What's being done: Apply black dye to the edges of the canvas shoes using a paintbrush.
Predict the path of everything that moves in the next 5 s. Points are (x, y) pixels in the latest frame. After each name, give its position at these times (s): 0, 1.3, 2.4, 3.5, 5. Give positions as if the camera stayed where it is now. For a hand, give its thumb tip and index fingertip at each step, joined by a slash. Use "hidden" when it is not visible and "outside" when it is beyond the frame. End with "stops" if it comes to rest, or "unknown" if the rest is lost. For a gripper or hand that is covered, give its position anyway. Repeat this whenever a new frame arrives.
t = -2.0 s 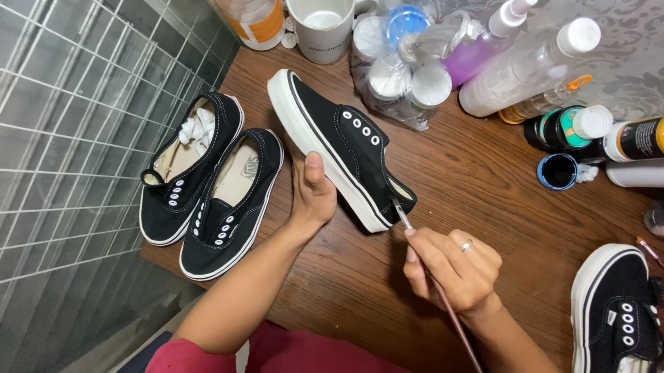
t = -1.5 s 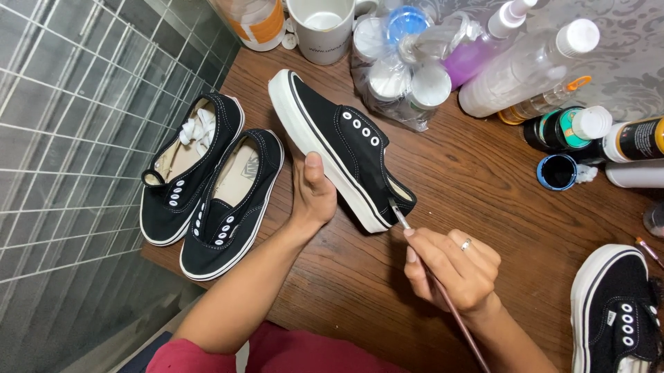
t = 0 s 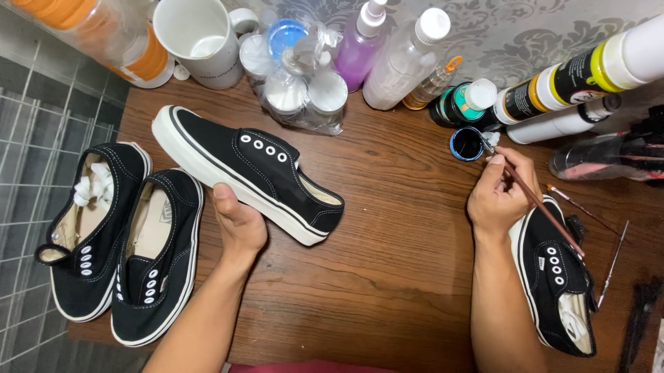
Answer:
black canvas shoe with white sole: (249, 174) (262, 172) (261, 173) (264, 173) (268, 174)
long pink-handled paintbrush: (532, 197) (487, 243) (380, 284) (380, 280) (369, 281)
left hand: (217, 187)/(247, 157) (228, 183)/(251, 161) (225, 186)/(244, 152) (226, 186)/(252, 152) (233, 184)/(226, 146)
right hand: (503, 158)/(497, 150) (452, 206)/(453, 188) (353, 257)/(347, 244) (343, 248)/(335, 231) (327, 244)/(325, 238)

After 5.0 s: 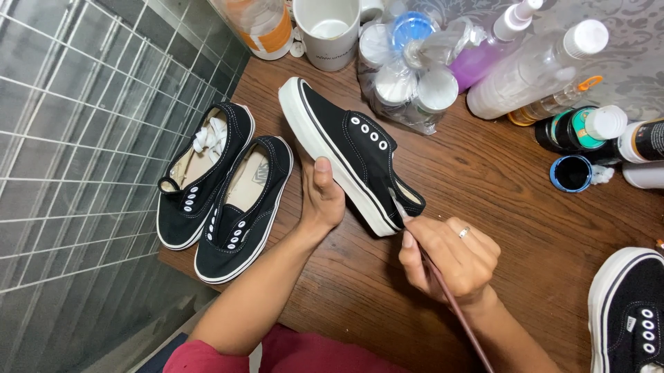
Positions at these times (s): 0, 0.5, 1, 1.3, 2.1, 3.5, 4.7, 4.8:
long pink-handled paintbrush: (441, 282) (441, 278) (471, 283) (490, 284) (499, 268) (446, 279) (441, 288) (431, 277)
left hand: (318, 158)/(316, 121) (324, 158)/(314, 124) (324, 159)/(310, 121) (321, 160)/(309, 120) (321, 156)/(319, 123) (318, 158)/(325, 128) (315, 158)/(344, 151) (316, 156)/(330, 178)
right hand: (405, 234)/(402, 228) (408, 226)/(405, 221) (413, 226)/(401, 218) (421, 229)/(409, 224) (424, 215)/(410, 213) (408, 239)/(401, 228) (407, 242)/(401, 234) (400, 238)/(392, 219)

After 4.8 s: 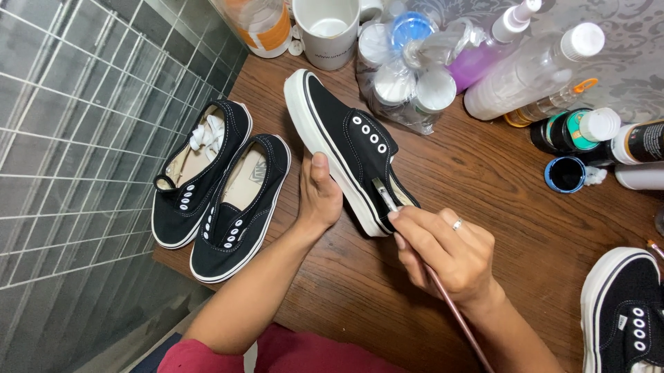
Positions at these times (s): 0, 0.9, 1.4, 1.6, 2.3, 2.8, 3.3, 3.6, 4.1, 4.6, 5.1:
black canvas shoe with white sole: (348, 153) (350, 153) (350, 153) (350, 153) (338, 176) (327, 182) (338, 190) (362, 192) (406, 183) (394, 157) (386, 161)
long pink-handled paintbrush: (433, 276) (450, 291) (447, 289) (466, 296) (510, 255) (507, 252) (520, 255) (534, 258) (570, 260) outside outside
left hand: (317, 154)/(330, 177) (317, 154)/(347, 153) (318, 153)/(340, 134) (318, 154)/(346, 139) (295, 155)/(350, 143) (309, 164)/(368, 162) (310, 176)/(377, 182) (331, 173)/(405, 183) (370, 146)/(424, 140) (352, 143)/(363, 125) (335, 160)/(375, 117)
right hand: (402, 236)/(394, 218) (417, 240)/(405, 240) (425, 252)/(413, 241) (438, 261)/(433, 254) (489, 218)/(481, 203) (485, 214)/(480, 200) (496, 215)/(488, 200) (510, 220)/(503, 202) (550, 218)/(535, 181) (657, 187)/outside (661, 192)/(663, 187)

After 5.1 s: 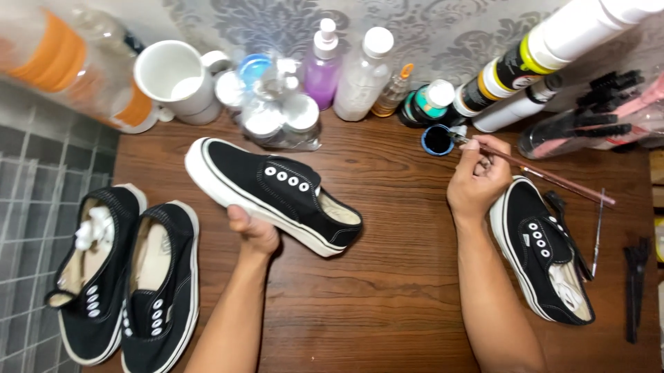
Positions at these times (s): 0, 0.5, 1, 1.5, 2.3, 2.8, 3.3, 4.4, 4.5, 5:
black canvas shoe with white sole: (273, 196) (264, 202) (264, 201) (281, 200) (292, 193) (286, 192) (287, 191) (289, 192) (290, 193) (279, 197)
long pink-handled paintbrush: (531, 168) (536, 155) (534, 152) (532, 151) (493, 145) (510, 145) (513, 146) (512, 142) (512, 142) (481, 170)
left hand: (220, 215)/(249, 160) (211, 215)/(237, 163) (211, 213)/(241, 164) (242, 208)/(261, 168) (250, 210)/(274, 173) (244, 210)/(274, 168) (245, 211)/(269, 168) (248, 208)/(271, 167) (250, 205)/(270, 167) (229, 196)/(236, 160)
right hand: (477, 140)/(477, 137) (476, 145)/(474, 142) (474, 145)/(475, 142) (472, 145)/(473, 141) (471, 143)/(471, 142) (479, 145)/(479, 141) (481, 144)/(483, 141) (486, 132)/(488, 147) (489, 134)/(491, 147) (470, 158)/(471, 161)

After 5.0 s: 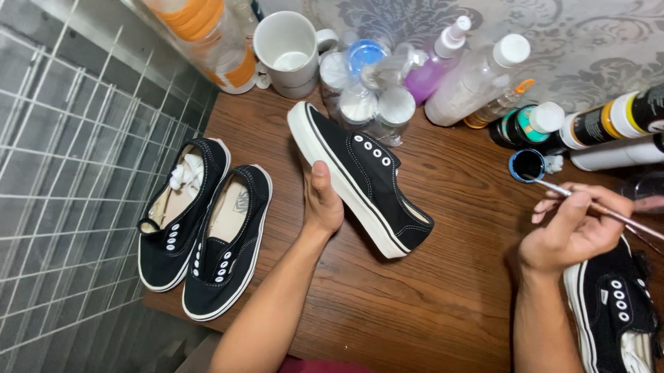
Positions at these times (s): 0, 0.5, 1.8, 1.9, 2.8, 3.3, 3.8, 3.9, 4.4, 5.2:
black canvas shoe with white sole: (360, 180) (339, 173) stops
long pink-handled paintbrush: (597, 207) (480, 255) (451, 266) (459, 270) (442, 254) (442, 255) (449, 257) (432, 249) (455, 259) (462, 254)
left hand: (316, 166)/(325, 133) (300, 166)/(304, 130) (304, 158)/(295, 115) (305, 159)/(294, 117) (304, 160)/(303, 121) stops
right hand: (588, 192)/(585, 195) (418, 218)/(410, 203) (397, 222)/(392, 217) (399, 231)/(396, 227) (387, 215)/(379, 208) (382, 212)/(374, 207) (386, 214)/(380, 207) (376, 202)/(369, 198) (393, 219)/(387, 211) (391, 212)/(384, 206)

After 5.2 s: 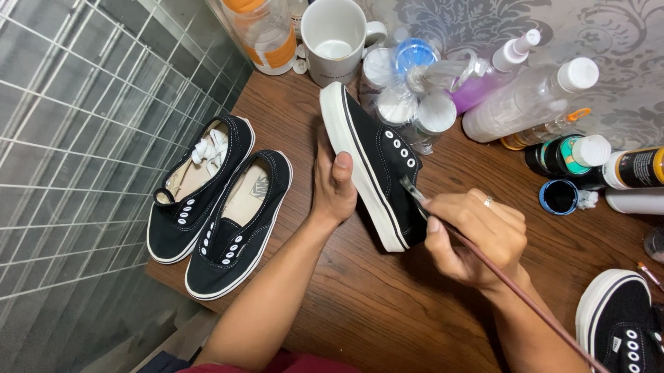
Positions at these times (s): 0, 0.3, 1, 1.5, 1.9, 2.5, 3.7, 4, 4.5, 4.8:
long pink-handled paintbrush: (501, 275) (495, 283) (490, 282) (486, 285) (531, 275) (529, 263) (488, 279) (491, 281) (502, 275) (508, 279)
left hand: (342, 154)/(338, 110) (342, 154)/(338, 110) (347, 154)/(343, 117) (352, 166)/(319, 129) (346, 157)/(342, 117) (343, 169)/(340, 118) (342, 192)/(351, 132) (341, 184)/(347, 128) (338, 164)/(339, 124) (343, 160)/(339, 121)
right hand: (430, 219)/(421, 212) (431, 231)/(427, 228) (433, 231)/(431, 225) (432, 228)/(427, 224) (437, 216)/(426, 216) (434, 228)/(423, 226) (434, 229)/(421, 219) (435, 228)/(420, 221) (426, 215)/(417, 206) (426, 221)/(415, 217)

